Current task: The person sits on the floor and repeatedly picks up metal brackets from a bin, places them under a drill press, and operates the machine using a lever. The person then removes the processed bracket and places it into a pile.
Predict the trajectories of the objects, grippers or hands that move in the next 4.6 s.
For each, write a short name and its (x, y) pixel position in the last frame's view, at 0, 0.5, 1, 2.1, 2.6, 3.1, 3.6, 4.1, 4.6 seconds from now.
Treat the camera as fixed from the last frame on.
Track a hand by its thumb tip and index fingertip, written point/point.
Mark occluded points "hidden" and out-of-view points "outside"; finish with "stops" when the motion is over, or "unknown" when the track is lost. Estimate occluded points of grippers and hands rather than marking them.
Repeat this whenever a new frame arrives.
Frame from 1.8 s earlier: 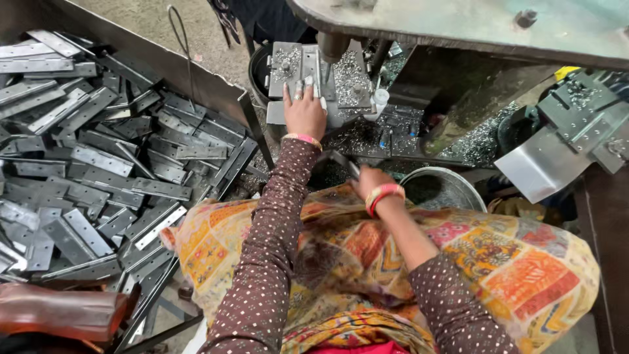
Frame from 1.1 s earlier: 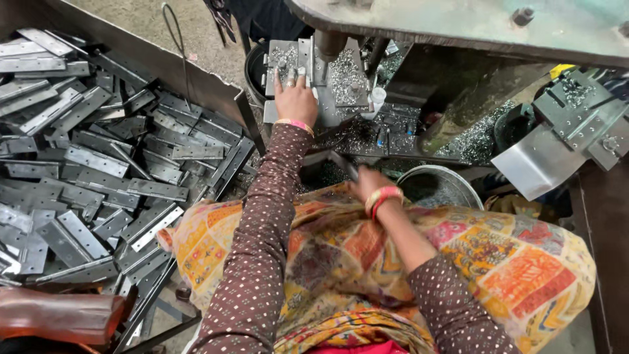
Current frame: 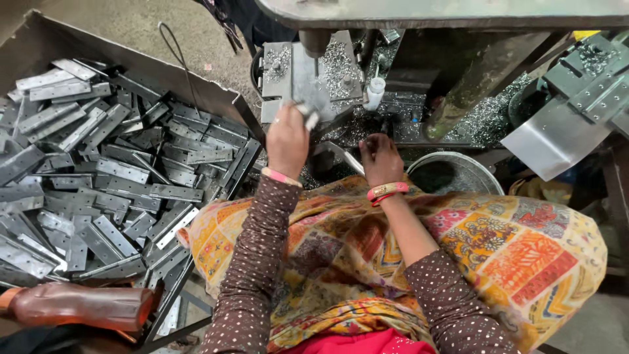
bent metal lever handle: (344, 155) (343, 152) (341, 154) (342, 167) (342, 164) (342, 158) (349, 171) (341, 161) (347, 158)
steel hinge bracket with holes: (310, 98) (284, 98) (308, 95) (308, 80) (308, 72) (302, 65) (309, 65) stops
left hand: (304, 115)/(302, 109) (294, 110)/(273, 112) (311, 121)/(304, 115) (312, 113)/(305, 107) (314, 104)/(309, 102) (307, 100)/(304, 100) (304, 103)/(304, 97) (214, 166)/(220, 155) (210, 156)/(212, 152)
right hand: (362, 140)/(372, 139) (359, 143)/(368, 143) (350, 149)/(363, 151) (348, 187)/(360, 186) (349, 183)/(361, 182) (348, 178)/(362, 175) (350, 192)/(367, 194) (355, 161)/(366, 154) (360, 160)/(371, 153)

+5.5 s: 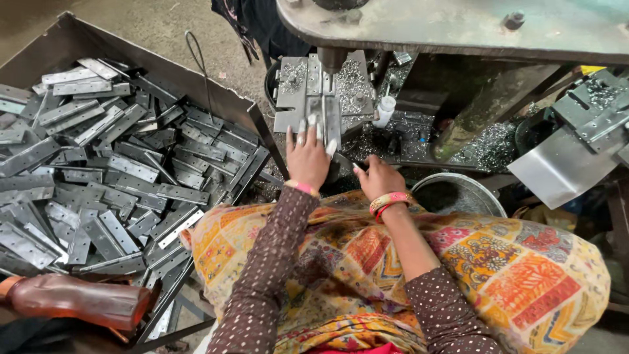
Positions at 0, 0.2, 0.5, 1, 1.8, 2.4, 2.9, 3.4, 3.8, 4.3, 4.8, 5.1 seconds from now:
bent metal lever handle: (347, 163) (350, 164) (345, 171) (350, 173) (347, 182) (347, 178) (350, 170) (352, 173) (353, 161) (348, 164) (346, 159) (349, 172)
steel hinge bracket with holes: (322, 120) (321, 108) (315, 91) (320, 94) (320, 99) (320, 83) (318, 75) (318, 78) (324, 131) (302, 111) (318, 101) (318, 93)
left hand: (326, 148)/(317, 140) (327, 132)/(316, 127) (317, 137)/(312, 133) (320, 117)/(315, 117) (321, 128)/(316, 123) (324, 112)/(322, 112) (321, 109)/(317, 116) (321, 105)/(317, 111) (319, 153)/(317, 147) (310, 120)/(308, 111) (326, 121)/(314, 118) (320, 121)/(312, 114)
right hand: (355, 168)/(369, 163) (354, 181)/(370, 178) (352, 198)/(361, 201) (354, 192)/(367, 191) (353, 197)/(364, 200) (354, 198)/(366, 204) (355, 190)/(368, 190) (353, 188)/(371, 193) (363, 154)/(374, 152) (361, 156)/(372, 155) (352, 168)/(368, 171) (351, 194)/(365, 200)

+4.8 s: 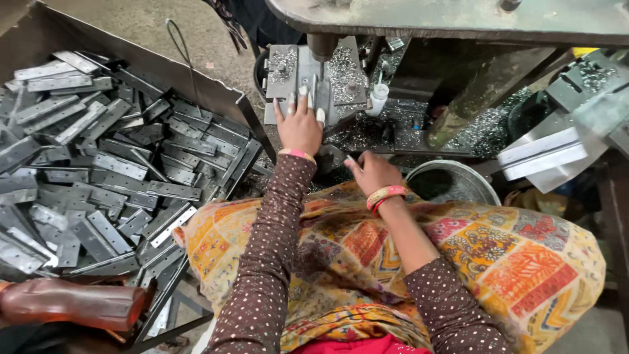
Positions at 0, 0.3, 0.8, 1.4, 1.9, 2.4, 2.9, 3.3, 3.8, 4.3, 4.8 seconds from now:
bent metal lever handle: (343, 155) (345, 168) (346, 174) (346, 166) (347, 168) (348, 174) (355, 168) (350, 166) stops
steel hinge bracket with holes: (313, 96) (312, 88) (315, 89) (315, 82) (314, 76) stops
steel hinge bracket with holes: hidden hidden hidden hidden hidden hidden hidden (194, 142) (185, 146) (302, 116) (317, 115)
left hand: (322, 117)/(310, 114) (316, 117)/(307, 110) (319, 113)/(312, 107) (320, 120)/(314, 118) (316, 115)/(314, 116) (315, 106)/(313, 104) (218, 136)/(218, 126) (203, 153)/(208, 148) (195, 153)/(199, 150) (324, 136)/(308, 116) (321, 137)/(313, 131)
right hand: (349, 164)/(365, 167) (348, 191)/(362, 196) (348, 191)/(361, 194) (350, 185)/(364, 181) (350, 186)/(364, 185) (350, 193)/(360, 195) (360, 178)/(376, 172) (358, 180)/(375, 173) (354, 181)/(371, 174) (351, 179)/(367, 176) (350, 182)/(364, 177)

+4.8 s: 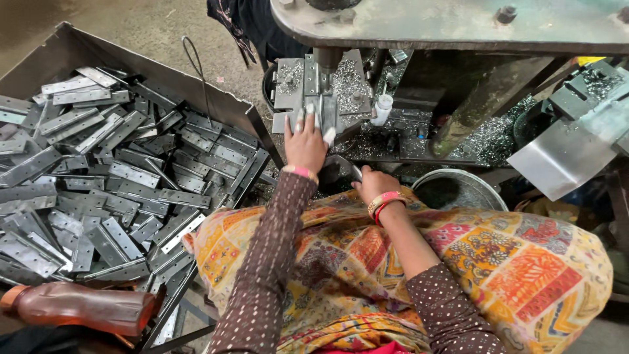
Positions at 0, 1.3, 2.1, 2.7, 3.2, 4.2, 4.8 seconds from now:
steel hinge bracket with holes: (319, 117) (316, 97) (313, 79) (310, 84) (318, 110) (319, 101) (317, 91)
left hand: (323, 138)/(315, 133) (320, 126)/(316, 123) (315, 109)/(314, 113) (315, 114)/(313, 116) (311, 133)/(306, 128) (323, 126)/(313, 119) (320, 120)/(313, 114)
right hand: (352, 183)/(366, 178) (351, 190)/(364, 191) (353, 187)/(367, 185) (354, 172)/(370, 172) (362, 153)/(375, 150) (352, 192)/(365, 192) (353, 189)/(364, 189)

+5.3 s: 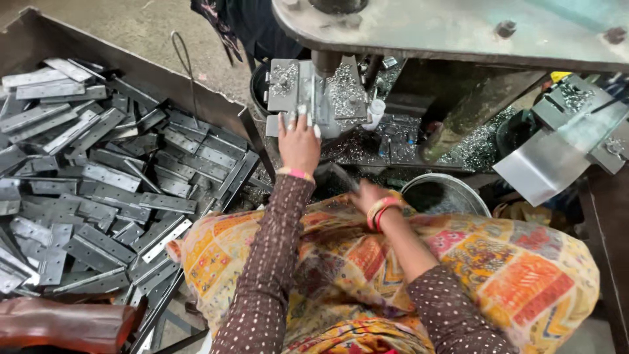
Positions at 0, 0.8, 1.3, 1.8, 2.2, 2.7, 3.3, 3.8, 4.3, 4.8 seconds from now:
bent metal lever handle: (342, 174) (345, 172) (353, 177) (328, 168) (332, 166) (333, 168) (335, 167) (335, 165) (341, 164) (344, 164)
steel hinge bracket with holes: (313, 97) (311, 79) (317, 78) (308, 80) stops
steel hinge bracket with holes: hidden hidden hidden hidden hidden (211, 149) (209, 147) (206, 150) (296, 124) (317, 123)
left hand: (317, 132)/(310, 124) (312, 112)/(310, 115) (307, 119)/(302, 111) (198, 157)/(199, 146) (213, 148)/(210, 140) (231, 151)/(204, 149) (211, 156)/(195, 151) (206, 163)/(196, 156) (281, 129)/(272, 106) (326, 149)/(314, 140)
right hand: (347, 195)/(361, 192) (352, 190)/(364, 186) (355, 197)/(372, 192) (354, 169)/(363, 166) (359, 170)/(367, 166) (358, 170)/(367, 166) (356, 168)/(364, 164) (354, 167)/(362, 164) (351, 169)/(361, 167) (351, 180)/(367, 178)

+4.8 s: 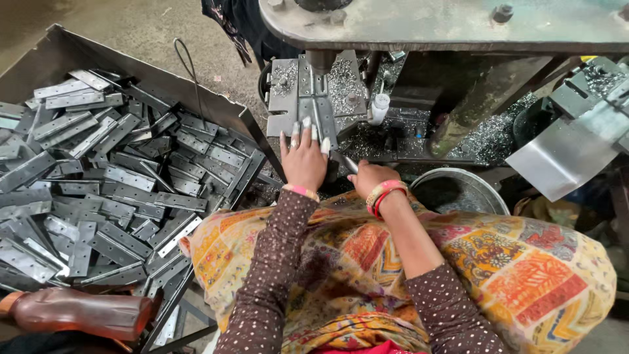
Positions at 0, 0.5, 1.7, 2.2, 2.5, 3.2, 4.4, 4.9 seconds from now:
bent metal lever handle: (343, 160) (346, 165) (345, 173) (341, 180) (344, 167) (343, 162) (344, 161) (341, 176)
steel hinge bracket with holes: (316, 121) (316, 105) (312, 100) (311, 88) (310, 79) (314, 102) (314, 114) (310, 103)
left hand: (325, 146)/(314, 138) (323, 127)/(312, 123) (314, 127)/(310, 125) (315, 126)/(310, 124) (311, 111)/(309, 113) (317, 135)/(313, 134) (320, 131)/(310, 125) (308, 133)/(303, 128)
right hand: (350, 176)/(366, 174) (352, 186)/(365, 187) (349, 191)/(362, 193) (345, 197)/(360, 202) (350, 185)/(364, 184) (353, 157)/(368, 151) (348, 165)/(362, 170) (347, 195)/(362, 192)

